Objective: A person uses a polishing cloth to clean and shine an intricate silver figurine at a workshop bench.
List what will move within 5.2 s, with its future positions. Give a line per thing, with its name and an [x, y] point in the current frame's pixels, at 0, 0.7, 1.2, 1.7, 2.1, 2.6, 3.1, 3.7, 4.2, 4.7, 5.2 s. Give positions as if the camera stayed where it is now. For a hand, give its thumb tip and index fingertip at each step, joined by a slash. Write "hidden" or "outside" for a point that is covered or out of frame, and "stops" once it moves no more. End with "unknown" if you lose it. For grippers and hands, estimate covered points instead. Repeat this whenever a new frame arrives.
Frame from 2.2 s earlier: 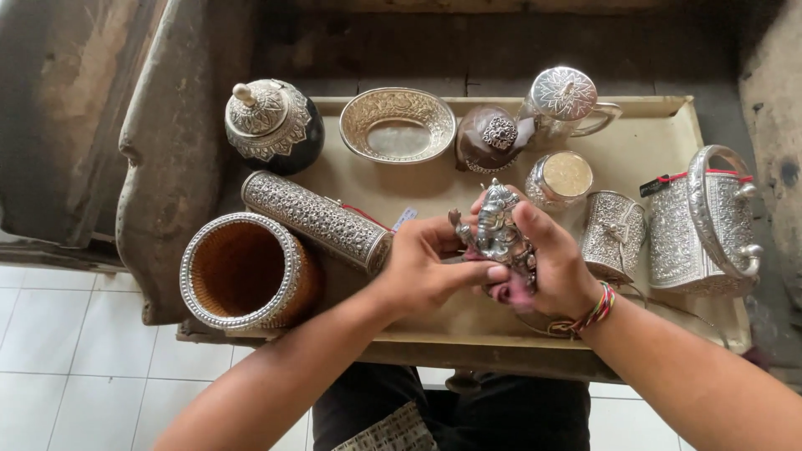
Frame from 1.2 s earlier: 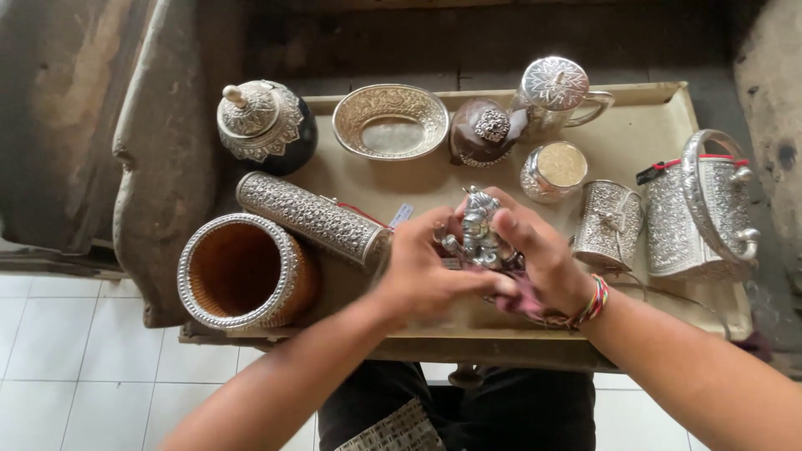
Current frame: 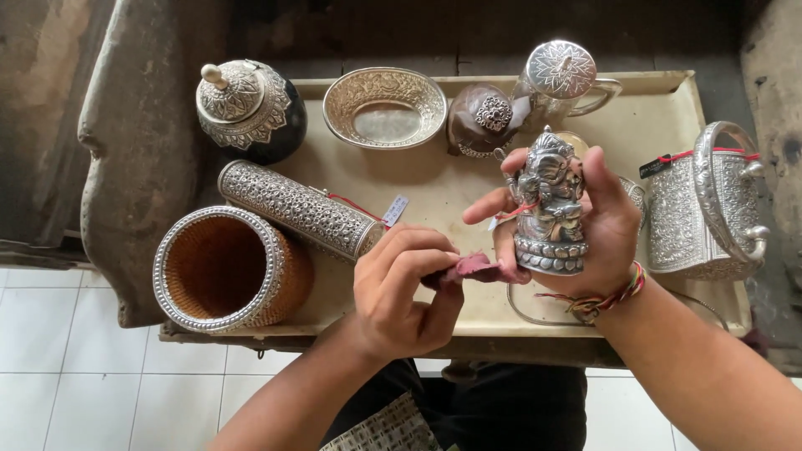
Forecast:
silver Ganesha figurine: [550, 204] [542, 205] [543, 206] [524, 221] [514, 227] [514, 230] [502, 228] [510, 218] [510, 223] [523, 218] [512, 218]
pink polishing cloth: [469, 268] [496, 252] [505, 220] [499, 240] [494, 239] [503, 248] [515, 255] [518, 248] [514, 250] [518, 241] [524, 243]
left hand: [447, 265]/[449, 261] [490, 239]/[521, 224] [527, 216]/[495, 193] [532, 262]/[530, 144] [531, 256]/[527, 171] [534, 263]/[531, 179] [541, 260]/[534, 176] [545, 254]/[520, 143] [541, 250]/[518, 159] [544, 242]/[528, 146] [550, 240]/[537, 143]
right hand: [596, 154]/[507, 166] [589, 156]/[510, 164] [595, 155]/[502, 168] [566, 163]/[472, 195] [527, 168]/[478, 205] [530, 170]/[477, 235] [518, 182]/[475, 209] [538, 158]/[475, 223] [528, 165]/[473, 218] [530, 154]/[477, 204] [534, 170]/[475, 201]

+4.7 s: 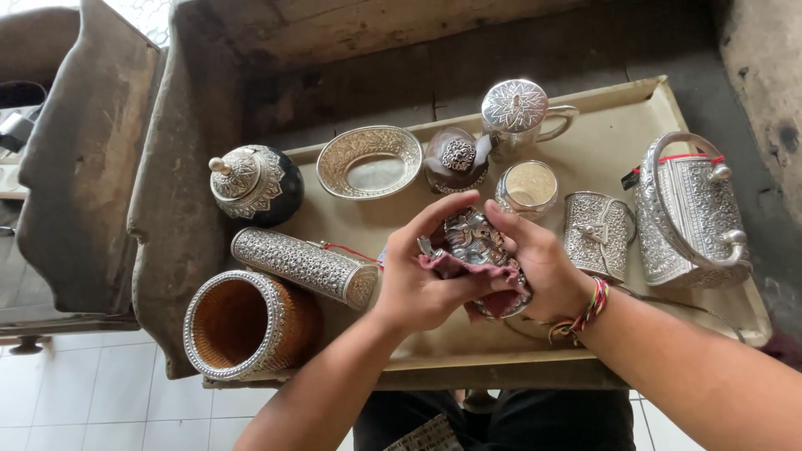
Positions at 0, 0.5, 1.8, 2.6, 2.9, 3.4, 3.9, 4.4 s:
silver Ganesha figurine: [482, 254] [482, 252] [475, 264] [482, 277] [480, 265] [484, 262] [445, 257] [463, 240]
pink polishing cloth: [476, 277] [478, 279] [476, 297] [461, 302] [472, 301] [474, 297] [442, 265] [458, 237]
left hand: [502, 275]/[472, 191] [502, 273]/[475, 189] [499, 302]/[466, 222] [489, 308]/[468, 223] [491, 300]/[469, 206] [495, 293]/[475, 204] [453, 245]/[427, 195] [451, 214]/[428, 160]
right hand: [476, 197]/[443, 245] [492, 207]/[449, 239] [480, 217]/[443, 258] [488, 227]/[449, 273] [482, 222]/[445, 247] [492, 219]/[450, 249] [485, 315]/[422, 208] [484, 217]/[454, 188]

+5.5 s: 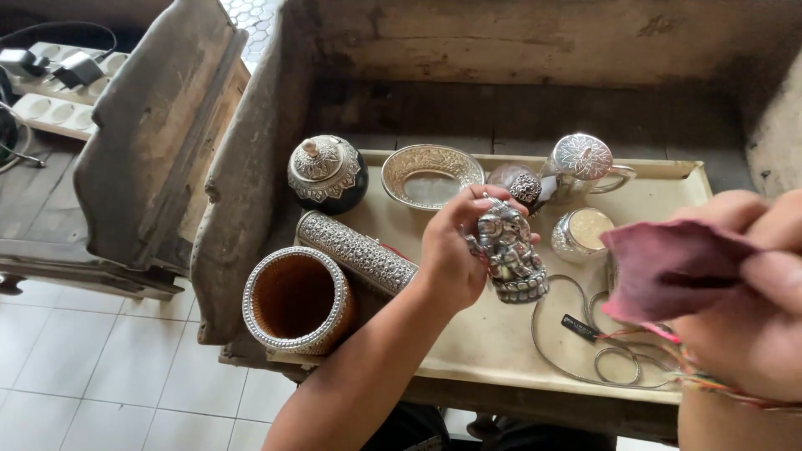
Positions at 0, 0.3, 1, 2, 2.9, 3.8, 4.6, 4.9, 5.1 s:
pink polishing cloth: [677, 269] [699, 242] [529, 284] [532, 290] [531, 307] [524, 283] [543, 281] [537, 274] [544, 280]
left hand: [486, 207]/[505, 203] [456, 184]/[504, 202] [441, 187]/[489, 203] [443, 192]/[497, 208] [455, 192]/[504, 213] [532, 209]/[537, 196] [493, 189]/[527, 191] [501, 197]/[533, 203] [497, 193]/[527, 202]
right hand: [742, 251]/[740, 260] [772, 232]/[750, 218] [521, 275]/[526, 258] [518, 280]/[505, 252] [514, 291]/[508, 293] [524, 253]/[508, 274] [519, 255]/[519, 279] [528, 252]/[519, 278] [529, 263]/[526, 280]

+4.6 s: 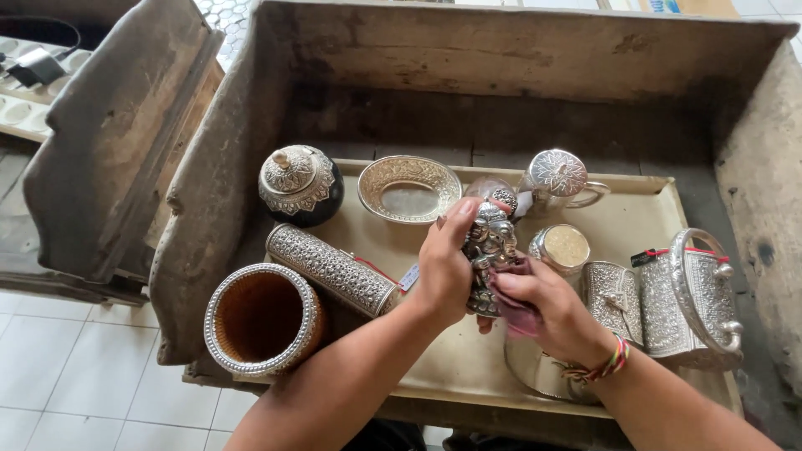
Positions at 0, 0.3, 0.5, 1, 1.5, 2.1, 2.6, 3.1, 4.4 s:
pink polishing cloth: [516, 298] [511, 290] [519, 296] [512, 295] [509, 287] [523, 304] [514, 306] [501, 308] [488, 310]
left hand: [468, 205]/[501, 207] [475, 213]/[507, 220] [472, 209]/[502, 219] [472, 214]/[503, 218] [471, 215]/[499, 211] [468, 216]/[497, 214] [469, 220]/[497, 226] [465, 217]/[493, 222] [468, 225]/[499, 228]
right hand: [493, 272]/[493, 296] [503, 268]/[495, 293] [503, 279]/[501, 295] [498, 274]/[507, 304] [500, 260]/[493, 292] [500, 280]/[496, 299] [497, 291]/[482, 294] [492, 281]/[480, 285] [487, 273]/[479, 281]

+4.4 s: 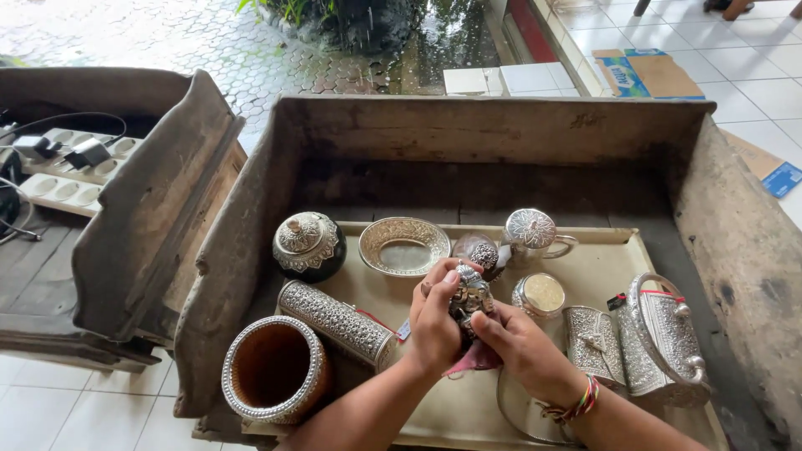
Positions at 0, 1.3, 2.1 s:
pink polishing cloth: [476, 355] [480, 348] [468, 334]
right hand: [473, 319]/[467, 328] [488, 332]/[480, 321] [481, 324]/[483, 297]

